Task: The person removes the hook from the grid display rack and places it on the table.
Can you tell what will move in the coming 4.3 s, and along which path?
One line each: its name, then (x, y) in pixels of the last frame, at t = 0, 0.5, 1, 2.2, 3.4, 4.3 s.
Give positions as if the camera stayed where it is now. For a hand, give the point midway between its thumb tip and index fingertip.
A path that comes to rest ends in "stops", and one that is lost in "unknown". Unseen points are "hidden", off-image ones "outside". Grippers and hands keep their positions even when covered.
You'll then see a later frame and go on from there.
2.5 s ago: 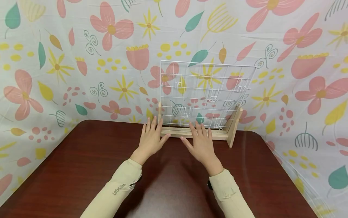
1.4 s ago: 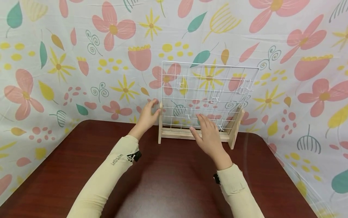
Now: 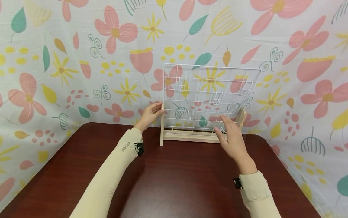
white wire hook: (247, 90) (247, 90) (247, 90) (247, 90) (249, 89) (253, 86)
right hand: (223, 122) (232, 116) (243, 103) (262, 86) (257, 88) (259, 84)

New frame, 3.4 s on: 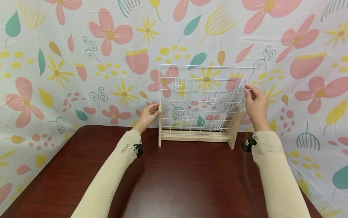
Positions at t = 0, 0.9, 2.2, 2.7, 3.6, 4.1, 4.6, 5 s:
white wire hook: (244, 87) (247, 84) (247, 89) (244, 98) (237, 110) (235, 117) (231, 124) (226, 129)
right hand: (252, 87) (254, 83) (255, 89) (253, 99) (245, 114) (244, 120) (240, 129) (235, 134)

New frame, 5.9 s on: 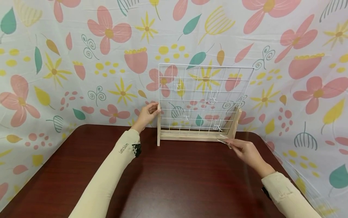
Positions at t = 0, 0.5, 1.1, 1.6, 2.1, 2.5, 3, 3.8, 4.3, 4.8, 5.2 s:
white wire hook: (224, 140) (224, 143) (223, 147) (222, 149) (221, 151) (221, 151) (222, 152) stops
right hand: (234, 143) (233, 146) (231, 150) (230, 153) (230, 156) (228, 157) (228, 161) (226, 163) (227, 162) (227, 155) (226, 146)

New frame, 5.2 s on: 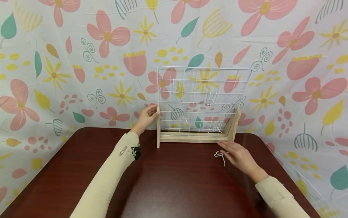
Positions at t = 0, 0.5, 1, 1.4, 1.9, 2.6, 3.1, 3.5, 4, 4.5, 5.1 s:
right hand: (225, 147) (227, 135) (227, 129) (227, 129) (225, 128) (225, 129) (224, 128) (223, 126) (224, 124) (225, 124) (228, 124)

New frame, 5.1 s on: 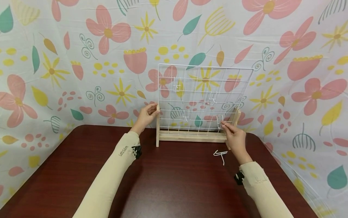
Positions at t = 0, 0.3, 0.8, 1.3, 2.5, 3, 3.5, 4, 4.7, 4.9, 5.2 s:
white wire hook: (220, 122) (220, 122) (218, 123) (215, 126) (209, 138) (207, 143) (206, 145) (207, 146) (206, 150) stops
right hand: (228, 124) (228, 124) (227, 125) (224, 129) (217, 142) (217, 146) (215, 149) (215, 150) (214, 152) (214, 154) (214, 156)

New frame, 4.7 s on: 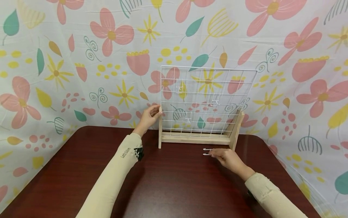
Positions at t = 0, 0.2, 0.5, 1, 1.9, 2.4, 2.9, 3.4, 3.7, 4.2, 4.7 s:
right hand: (217, 155) (217, 156) (217, 158) (216, 162) (217, 166) (216, 162) (216, 153) (219, 139) (223, 129) (226, 119) (225, 113)

